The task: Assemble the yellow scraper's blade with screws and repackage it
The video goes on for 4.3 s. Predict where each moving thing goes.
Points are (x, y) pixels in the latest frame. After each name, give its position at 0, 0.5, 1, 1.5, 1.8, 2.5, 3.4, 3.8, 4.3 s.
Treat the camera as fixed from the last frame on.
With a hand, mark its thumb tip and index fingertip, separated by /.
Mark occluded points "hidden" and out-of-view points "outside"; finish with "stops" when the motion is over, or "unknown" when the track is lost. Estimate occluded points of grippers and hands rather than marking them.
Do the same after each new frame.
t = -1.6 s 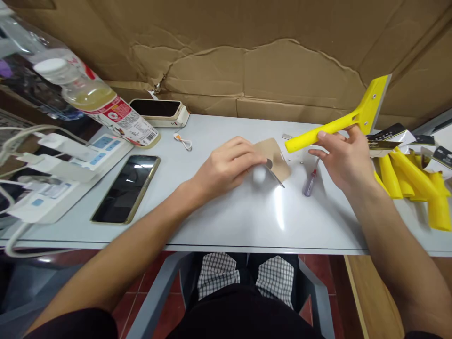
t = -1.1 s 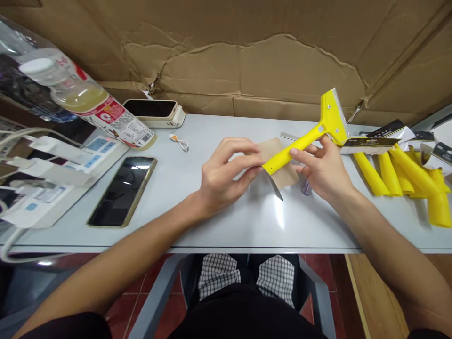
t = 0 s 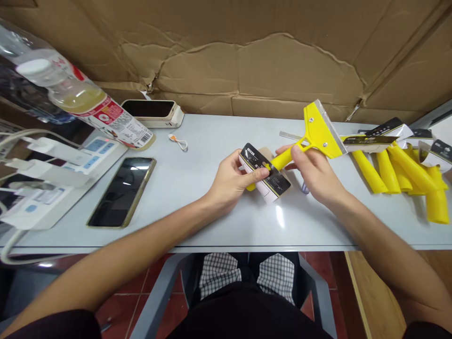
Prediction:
yellow scraper: (297, 151) (285, 153) (260, 184) (259, 184) (258, 182) (266, 182) (272, 181) (267, 180) (260, 179)
black and white cardboard sleeve: (266, 172) (271, 176) (269, 161) (251, 147) (249, 144) (254, 153) (267, 155) (265, 155) (260, 148)
small purple-handled screwdriver: (306, 186) (306, 186) (306, 186) (306, 186) (306, 186) (306, 186) (306, 186) (320, 164) (333, 159)
left hand: (273, 171)/(259, 162) (264, 158)/(265, 164) (268, 166)/(255, 147) (253, 150)/(247, 145) (253, 147)/(245, 141) (248, 149)/(245, 142) (256, 164)/(265, 155) (253, 162)/(261, 153) (242, 174)/(245, 155)
right hand: (286, 147)/(282, 158) (306, 131)/(309, 137) (284, 150)/(290, 160) (273, 162)/(284, 143) (257, 189)/(279, 142) (267, 189)/(259, 164) (268, 185)/(262, 166) (294, 174)/(293, 169) (312, 177)/(311, 163)

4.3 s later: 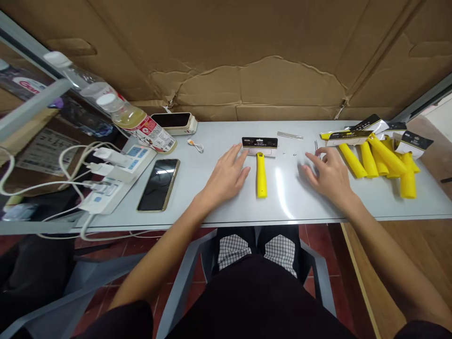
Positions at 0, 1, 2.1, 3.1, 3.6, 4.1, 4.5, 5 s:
yellow scraper: (261, 171) (261, 171) (262, 167) (263, 177) (262, 178) (267, 178) stops
black and white cardboard sleeve: (260, 146) (260, 146) (256, 146) (263, 154) stops
left hand: (247, 167)/(248, 152) (242, 185)/(244, 167) (248, 155)/(251, 148) (253, 162)/(255, 159) (253, 163)/(257, 159) (251, 165)/(254, 155) (251, 166)/(253, 150) (240, 179)/(241, 161)
right hand: (303, 167)/(303, 156) (275, 184)/(282, 165) (278, 189)/(262, 174) (272, 187)/(259, 179) (279, 177)/(267, 160) (281, 175)/(268, 156) (280, 177)/(272, 156) (279, 177)/(271, 158)

